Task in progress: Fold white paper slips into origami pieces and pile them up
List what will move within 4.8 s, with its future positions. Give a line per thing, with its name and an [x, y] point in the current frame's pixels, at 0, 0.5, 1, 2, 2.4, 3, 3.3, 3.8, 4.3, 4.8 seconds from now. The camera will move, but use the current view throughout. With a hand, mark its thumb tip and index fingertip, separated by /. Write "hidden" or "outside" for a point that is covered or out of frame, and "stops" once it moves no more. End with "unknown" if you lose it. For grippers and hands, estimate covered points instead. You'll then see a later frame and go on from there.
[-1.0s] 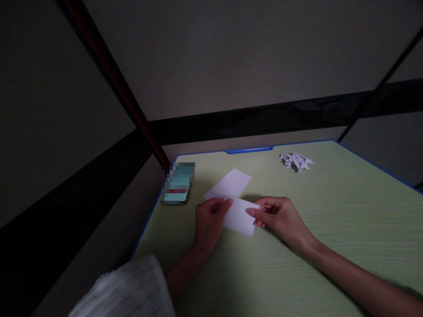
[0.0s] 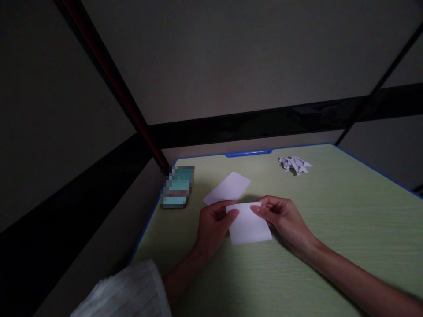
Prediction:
white paper slip: [249, 224] [250, 224] [251, 225] [255, 238] [255, 238] [249, 228] [244, 211] [246, 213] [247, 211] [242, 207]
left hand: [239, 212]/[238, 204] [240, 212]/[239, 206] [239, 212]/[238, 208] [245, 223]/[242, 229] [243, 222]/[239, 231] [239, 216]/[237, 226] [231, 205]/[228, 216] [235, 208]/[230, 217] [236, 211]/[229, 219] [231, 206]/[226, 216]
right hand: [252, 208]/[256, 213] [252, 207]/[257, 214] [252, 207]/[258, 214] [248, 217]/[257, 223] [247, 216]/[257, 223] [248, 223]/[253, 228] [252, 208]/[263, 214] [259, 197]/[261, 211] [254, 201]/[263, 216] [249, 212]/[258, 213]

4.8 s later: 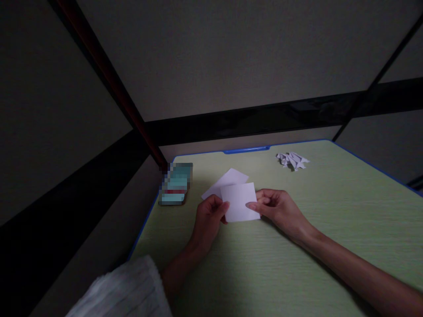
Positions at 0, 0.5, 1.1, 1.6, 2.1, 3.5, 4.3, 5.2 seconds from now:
white paper slip: [240, 203] [241, 199] [251, 211] [253, 233] [263, 257] [221, 214] [249, 238] [225, 205]
left hand: [229, 202]/[224, 212] [233, 203]/[226, 213] [244, 216]/[241, 221] [239, 210]/[235, 218] [246, 226]/[240, 235] [217, 193]/[213, 205] [227, 211]/[228, 220] [212, 190]/[212, 200]
right hand: [246, 207]/[255, 209] [252, 194]/[255, 204] [262, 190]/[265, 202] [249, 204]/[264, 218] [248, 217]/[259, 227] [252, 205]/[256, 212] [254, 223]/[263, 233] [259, 202]/[251, 199]

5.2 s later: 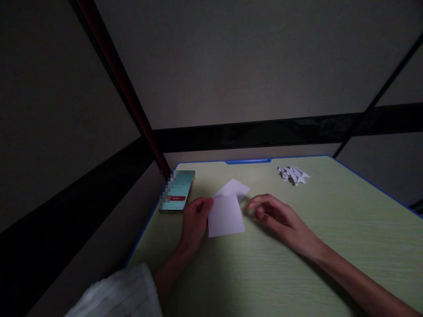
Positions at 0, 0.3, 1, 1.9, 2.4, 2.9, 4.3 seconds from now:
white paper slip: [225, 216] [231, 220] [243, 222] [245, 218] [245, 219] [245, 219] [246, 239]
left hand: [213, 200]/[212, 210] [221, 206]/[218, 216] [245, 222]/[238, 224] [242, 223]/[243, 223] [242, 220]/[243, 224] [240, 217]/[243, 223] [250, 237]/[244, 252]
right hand: [259, 215]/[251, 212] [242, 241]/[238, 237] [247, 220]/[259, 231] [245, 218]/[244, 222] [246, 217]/[244, 223] [244, 216]/[243, 223] [246, 225]/[257, 207]

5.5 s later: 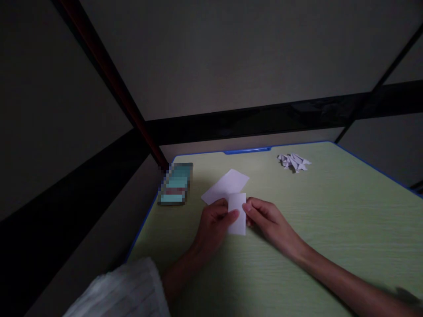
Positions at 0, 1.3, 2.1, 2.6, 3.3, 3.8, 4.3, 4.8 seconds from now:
white paper slip: [237, 213] [220, 199] [233, 208] [245, 217] [258, 246] [268, 244] [243, 219] [247, 234]
left hand: [240, 210]/[242, 225] [222, 197]/[226, 204] [238, 208]/[232, 231] [238, 211]/[240, 218] [248, 230]/[239, 244] [247, 233]/[239, 245] [232, 201]/[232, 215] [237, 209]/[226, 226]
right hand: [243, 204]/[247, 220] [242, 213]/[243, 218] [242, 213]/[252, 235] [251, 203]/[262, 220] [253, 223]/[269, 232] [268, 222]/[265, 220] [246, 208]/[253, 224] [243, 219]/[254, 231]

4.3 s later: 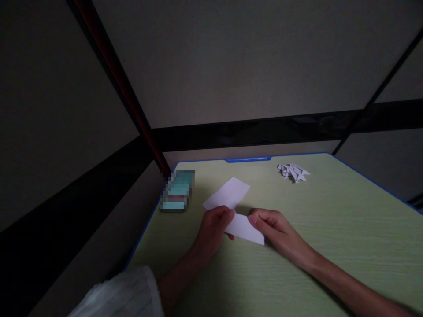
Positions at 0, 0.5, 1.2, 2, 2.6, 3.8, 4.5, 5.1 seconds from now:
white paper slip: [245, 228] [249, 243] [241, 226] [254, 235] [252, 242] [241, 215] [247, 220] [244, 215]
left hand: [235, 209]/[234, 223] [239, 218]/[228, 234] [227, 209]/[225, 226] [249, 226]/[240, 246] [263, 256]/[255, 264] [247, 225]/[242, 226] [252, 234]/[242, 223] [237, 213]/[235, 214]
right hand: [248, 216]/[254, 233] [245, 228]/[255, 240] [250, 211]/[255, 223] [252, 211]/[255, 218] [251, 219]/[260, 218] [248, 215]/[253, 228] [246, 223]/[253, 233] [251, 211]/[259, 209]

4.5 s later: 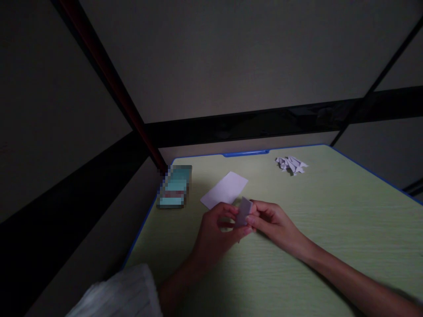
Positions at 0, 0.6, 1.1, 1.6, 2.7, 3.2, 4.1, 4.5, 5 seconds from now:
white paper slip: [245, 214] [242, 209] [245, 208] [235, 208] [250, 223] [246, 226] [253, 225] stops
left hand: [250, 227]/[240, 217] [235, 208]/[233, 208] [248, 225]/[241, 213] [241, 218]/[241, 207] [241, 224]/[249, 213] [241, 221]/[247, 209] [241, 239]/[255, 205] [242, 225]/[248, 204] [236, 233]/[257, 210]
right hand: [245, 218]/[252, 226] [249, 205]/[257, 203] [243, 215]/[251, 218] [245, 218]/[236, 218] [256, 213]/[251, 207] [246, 217]/[253, 232] [254, 202]/[249, 207] [257, 198]/[263, 217] [255, 202]/[257, 212]

